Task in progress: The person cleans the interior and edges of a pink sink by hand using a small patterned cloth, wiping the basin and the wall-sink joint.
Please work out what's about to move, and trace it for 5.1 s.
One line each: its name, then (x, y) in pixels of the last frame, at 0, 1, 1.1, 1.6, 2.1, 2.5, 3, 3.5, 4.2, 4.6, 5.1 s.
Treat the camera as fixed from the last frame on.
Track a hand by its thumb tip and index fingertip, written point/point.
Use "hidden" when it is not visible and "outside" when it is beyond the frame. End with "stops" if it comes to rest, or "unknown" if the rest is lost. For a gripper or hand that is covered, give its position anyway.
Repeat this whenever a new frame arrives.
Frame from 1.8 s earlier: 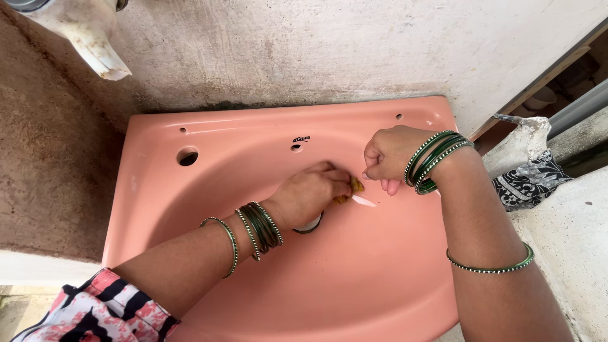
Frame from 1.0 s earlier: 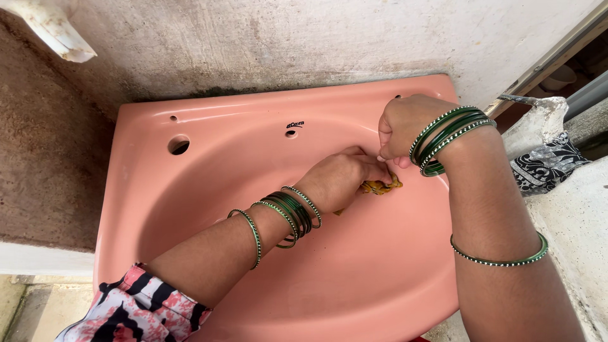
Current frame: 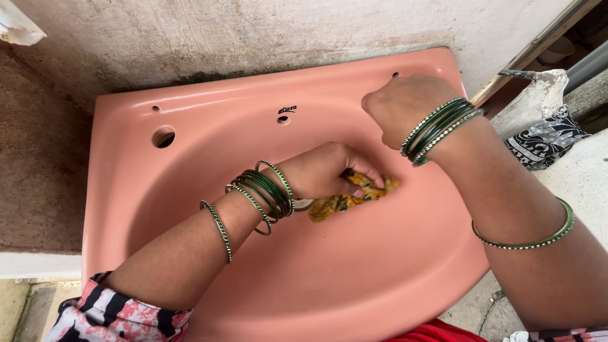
yellow patterned cloth: (353, 195) (355, 197) (360, 199) (314, 242) (339, 199) (337, 220) (317, 203) (377, 211) (405, 218) (386, 222) (361, 212)
left hand: (354, 195)/(380, 187) (335, 200)/(357, 191) (338, 202)/(351, 198) (311, 229)/(331, 237) (317, 205)/(326, 205) (322, 218)/(342, 218) (309, 201)/(329, 195) (379, 207)/(395, 191) (402, 210)/(415, 187) (380, 223)/(397, 212) (349, 199)/(365, 190)
right hand: (399, 125)/(391, 118) (403, 218)/(397, 219) (402, 218)/(395, 219) (396, 218)/(394, 220) (398, 211)/(391, 213) (396, 208)/(390, 210) (397, 210)/(388, 210) (388, 179)/(383, 175) (400, 163)/(392, 166) (390, 165)/(385, 168) (412, 201)/(408, 209)

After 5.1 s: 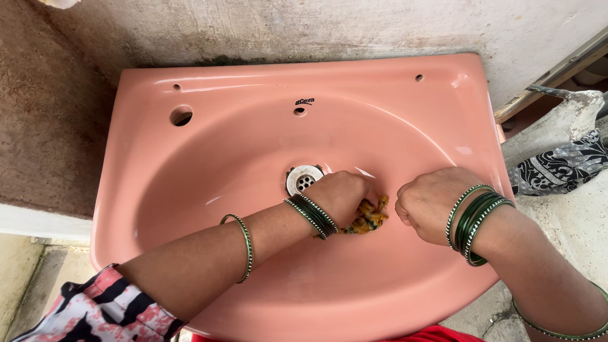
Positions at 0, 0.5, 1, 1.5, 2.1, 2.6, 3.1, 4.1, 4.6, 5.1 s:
yellow patterned cloth: (367, 219) (348, 242) (355, 232) (352, 218) (352, 242) (354, 218) (366, 197) (336, 237) (343, 207) (342, 202)
left hand: (356, 205)/(374, 197) (347, 231)/(366, 224) (338, 227)/(362, 226) (342, 210)/(359, 208) (341, 236)/(360, 232) (344, 211)/(359, 208) (362, 192)/(362, 179) (332, 222)/(332, 221) (332, 197)/(338, 192) (336, 188)/(343, 175)
right hand: (421, 215)/(416, 221) (416, 210)/(409, 216) (414, 212)/(406, 219) (408, 227)/(404, 223) (405, 230)/(413, 221) (403, 229)/(398, 216) (399, 231)/(396, 217) (404, 224)/(386, 210) (408, 220)/(415, 216) (387, 166)/(375, 149)

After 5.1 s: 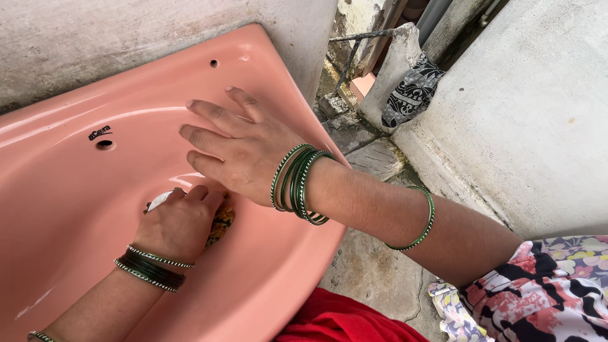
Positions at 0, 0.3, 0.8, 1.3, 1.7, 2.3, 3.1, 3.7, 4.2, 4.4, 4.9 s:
yellow patterned cloth: (220, 222) (237, 234) (251, 230) (245, 214) (255, 233) (263, 231) (245, 196) (299, 203) (223, 174) (248, 158) (309, 179)
left hand: (206, 212)/(210, 196) (224, 227)/(234, 215) (235, 226)/(253, 207) (235, 206)/(238, 186) (256, 218)/(257, 202) (262, 224)/(260, 209) (246, 181)/(248, 167) (298, 198)/(303, 178) (223, 164)/(228, 151) (239, 131)/(237, 119) (305, 181)/(305, 160)
right hand: (223, 173)/(205, 162) (254, 171)/(246, 155) (255, 176)/(238, 141) (251, 178)/(242, 156) (240, 193)/(249, 162) (234, 202)/(250, 163) (265, 156)/(232, 160) (268, 139)/(222, 145) (268, 133)/(223, 135) (252, 123)/(216, 115) (246, 110)/(224, 112)

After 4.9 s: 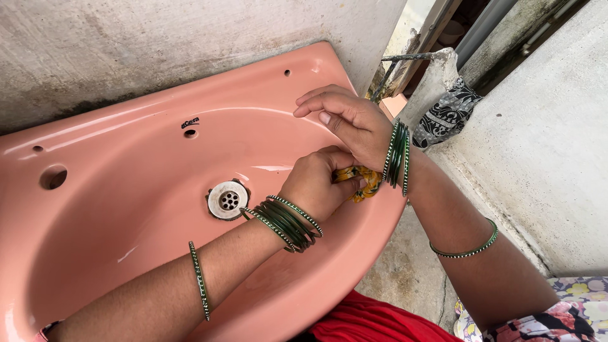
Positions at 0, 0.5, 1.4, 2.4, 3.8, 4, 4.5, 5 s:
yellow patterned cloth: (362, 181) (346, 219) (322, 214) (289, 215) (202, 290) (273, 267) (249, 288) (223, 291)
left hand: (359, 181)/(360, 163) (347, 224)/(358, 208) (324, 222)/(334, 202) (253, 213)/(261, 187) (203, 217)/(215, 207) (207, 222)/(217, 209) (208, 226)/(214, 219) (206, 230)/(215, 220)
right hand: (321, 114)/(301, 113) (312, 132)/(295, 133) (305, 155)/(296, 145) (305, 207)/(282, 183) (229, 292)/(178, 292) (285, 264)/(269, 276) (257, 291)/(219, 305) (245, 298)/(204, 291)

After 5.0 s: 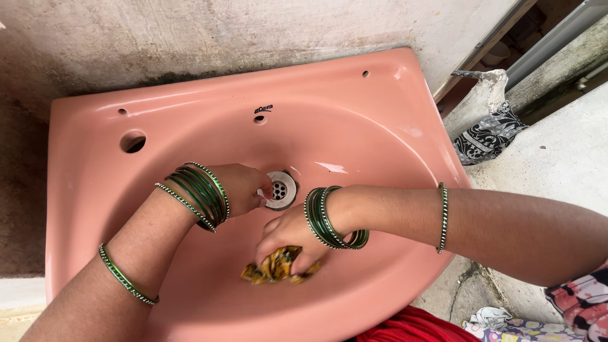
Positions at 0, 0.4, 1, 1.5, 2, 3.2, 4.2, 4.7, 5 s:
yellow patterned cloth: (276, 266) (273, 246) (281, 242) (287, 246) (301, 247) (291, 234) (297, 277) (304, 274) (325, 242)
left hand: (264, 206)/(270, 197) (266, 202)/(270, 195) (263, 195)/(267, 190) (262, 196)/(265, 190) (260, 195)/(267, 189) (257, 195)/(264, 177) (257, 200)/(265, 184) stops
right hand: (298, 275)/(258, 263) (296, 248)/(261, 239) (297, 250)/(267, 245) (307, 249)/(279, 242) (319, 237)/(294, 239) (309, 230)/(281, 224) (312, 289)/(283, 297) (323, 274)/(298, 281) (330, 237)/(311, 239)

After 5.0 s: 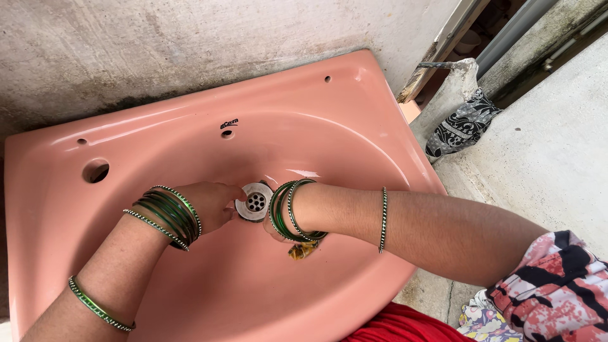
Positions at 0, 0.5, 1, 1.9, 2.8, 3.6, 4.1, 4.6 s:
yellow patterned cloth: (304, 249) (312, 253) (259, 270) (280, 269) (286, 285) (299, 274) (289, 270) (311, 254)
left hand: (235, 215)/(243, 198) (233, 213)/(243, 196) (234, 213)/(242, 196) (232, 210)/(239, 195) (235, 212)/(243, 195) (257, 288)/(257, 254) (256, 295)/(266, 258) (258, 307)/(251, 258)
right hand: (308, 244)/(290, 247) (314, 245)/(304, 247) (282, 262)/(257, 266) (291, 266)/(267, 270) (303, 294)/(280, 311) (340, 272)/(318, 282) (300, 278)/(276, 280) (322, 264)/(304, 267)

